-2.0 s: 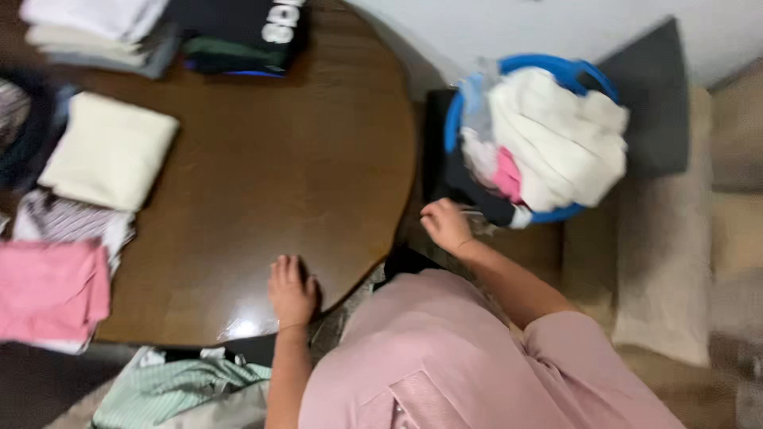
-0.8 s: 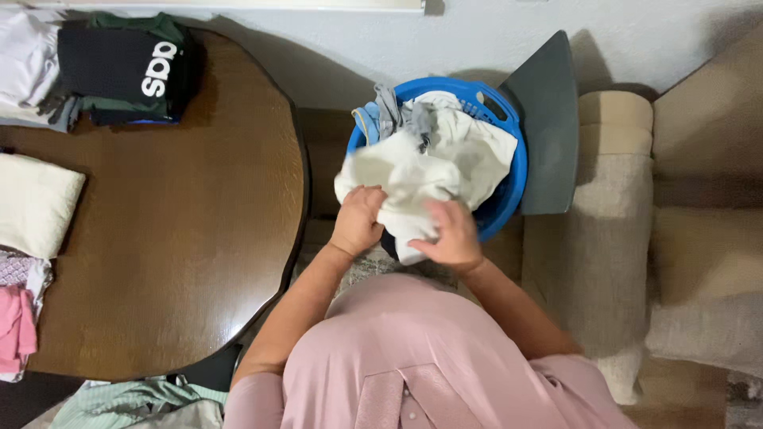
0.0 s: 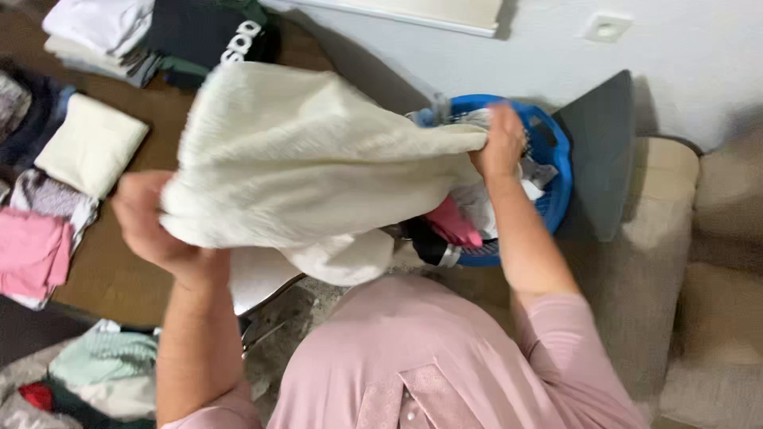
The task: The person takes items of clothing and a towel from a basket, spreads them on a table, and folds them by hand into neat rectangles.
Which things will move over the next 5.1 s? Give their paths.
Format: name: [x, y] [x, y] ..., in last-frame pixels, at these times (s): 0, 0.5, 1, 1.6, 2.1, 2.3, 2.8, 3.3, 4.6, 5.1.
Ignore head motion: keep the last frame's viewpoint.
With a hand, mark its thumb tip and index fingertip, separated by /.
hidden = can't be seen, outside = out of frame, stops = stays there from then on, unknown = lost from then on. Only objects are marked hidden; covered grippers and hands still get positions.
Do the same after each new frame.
white towel: [316, 161] [130, 136] [175, 188] [212, 194] [257, 209] [257, 208] [189, 213] [187, 209] [169, 205] [167, 202]
left hand: [208, 182]/[179, 187] outside [111, 336]/[107, 322] [144, 308]/[125, 327] [157, 376]/[170, 355] [139, 394]/[148, 382] [144, 257]/[134, 248] [248, 251]/[224, 219] [210, 222]/[207, 219] [208, 219]/[204, 215]
right hand: [470, 130]/[487, 105] outside [335, 139]/[333, 141] [409, 168]/[392, 162] [432, 119]/[427, 110] [446, 114]/[434, 104] [296, 141]/[312, 147] [238, 197]/[238, 188] [225, 223]/[220, 219] [213, 237]/[235, 235]

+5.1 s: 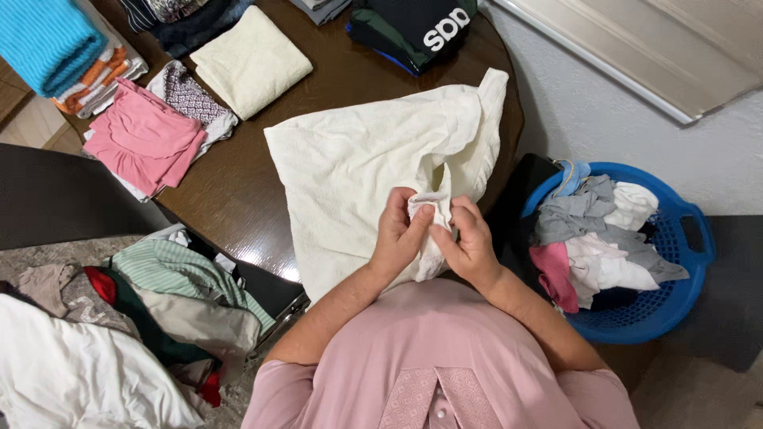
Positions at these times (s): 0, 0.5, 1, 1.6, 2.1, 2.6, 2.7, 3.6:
white towel: [376, 167] [393, 193] [432, 217] [455, 212] [485, 187] [499, 148] [475, 198] [396, 225]
left hand: [427, 206]/[419, 199] [421, 217]/[435, 202] [454, 149]/[465, 140] [481, 117]/[491, 97] [470, 58]/[475, 58] [252, 86]/[250, 77] [321, 162]/[311, 150] [386, 227]/[370, 225]
right hand: [433, 229]/[447, 233] [520, 270]/[514, 245] [603, 319]/[608, 313] [611, 323]/[616, 311] [649, 283]/[651, 282] [741, 148]/[738, 164] [623, 163]/[617, 158] [408, 185]/[401, 194]

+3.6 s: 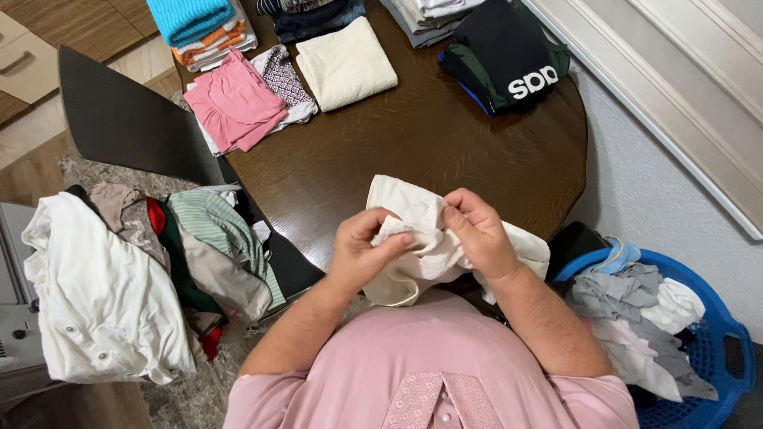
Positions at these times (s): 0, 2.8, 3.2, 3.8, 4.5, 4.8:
white towel: [423, 238] [356, 79] [415, 168] [387, 182] [363, 190] [362, 188]
left hand: [414, 237]/[400, 231] outside [72, 269]/[62, 263] [402, 258]/[402, 235] [306, 221]/[304, 218] [306, 231]/[303, 222]

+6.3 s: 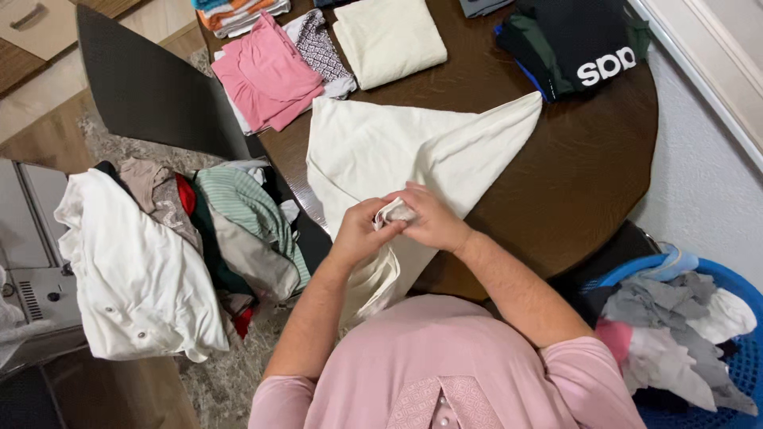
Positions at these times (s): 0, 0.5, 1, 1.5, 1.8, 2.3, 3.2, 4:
white towel: [399, 167] [403, 224] [436, 273] [441, 235] [439, 206] [432, 212] [440, 197] [440, 199]
left hand: [409, 228]/[395, 217] [205, 240]/[217, 258] [248, 274]/[241, 304] [267, 179]/[253, 212] [313, 101]/[308, 121] [322, 194]/[316, 201] [415, 193]/[411, 163] [408, 219]/[406, 187]
right hand: [393, 231]/[386, 198] [624, 281]/[621, 267] [608, 357]/[602, 344] [638, 267]/[639, 257] [594, 172]/[598, 173] [561, 242]/[563, 255] [425, 197]/[435, 168] [413, 220]/[421, 191]

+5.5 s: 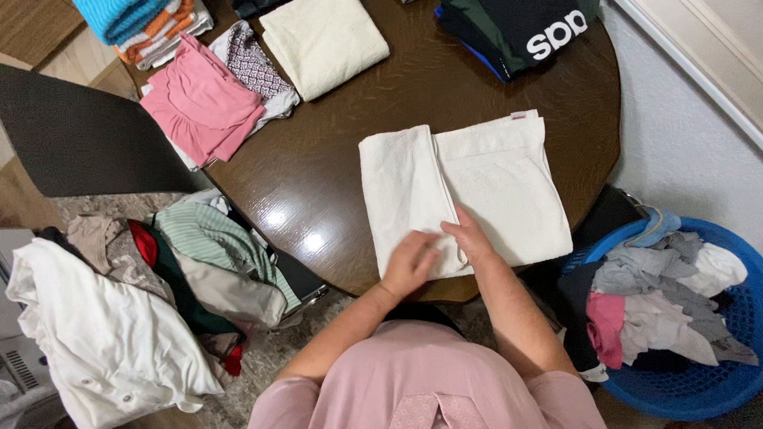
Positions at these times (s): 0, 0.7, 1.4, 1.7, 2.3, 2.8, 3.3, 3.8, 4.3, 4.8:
white towel: [459, 197] [466, 196] [480, 201] [481, 202] [451, 226] [458, 227] [471, 199] [472, 216] [469, 216] [469, 209]
left hand: [435, 250]/[437, 233] [417, 182]/[409, 154] [418, 205]/[417, 179] [387, 168]/[381, 158] [360, 308]/[356, 259] [366, 284]/[377, 261] [408, 200]/[401, 203] [402, 214]/[397, 217] [413, 182]/[395, 183] [451, 195]/[456, 172]
right hand: [442, 227]/[447, 202] [456, 225]/[463, 205] [420, 296]/[422, 259] [430, 301]/[437, 261] [493, 290]/[476, 273] [501, 288]/[492, 267] [533, 213]/[531, 217] [533, 245]/[539, 243] [531, 237]/[539, 236] [480, 206]/[495, 184]

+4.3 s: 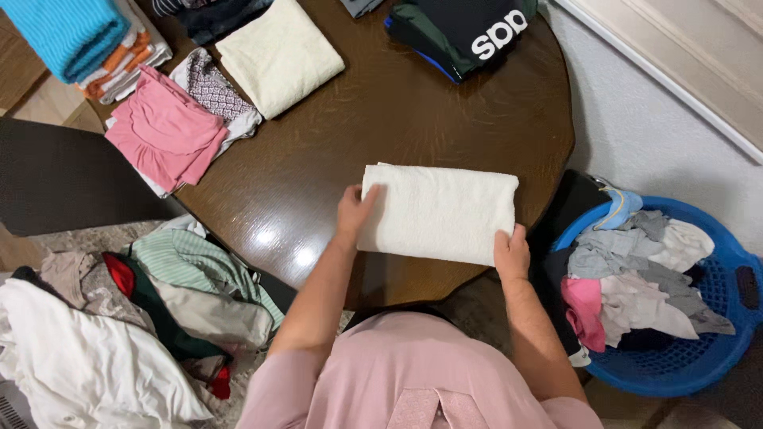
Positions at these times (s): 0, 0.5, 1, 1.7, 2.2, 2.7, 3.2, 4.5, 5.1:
white towel: [438, 214] [434, 207] [429, 215] [393, 242] [335, 249] [200, 142] outside outside outside
left hand: [379, 186]/[364, 189] [416, 196]/[418, 172] [379, 207]/[358, 186] [383, 274]/[376, 254] [297, 289]/[310, 266] [245, 216]/[243, 201] [246, 208]/[243, 190] [250, 205]/[242, 188] [305, 247]/[294, 225]
right hand: [499, 229]/[508, 227] [444, 203]/[455, 180] [456, 197]/[482, 174] [420, 248]/[430, 244] [364, 258]/[369, 230] [172, 143]/[197, 118] outside [256, 204]/[257, 190] [379, 294]/[377, 280]

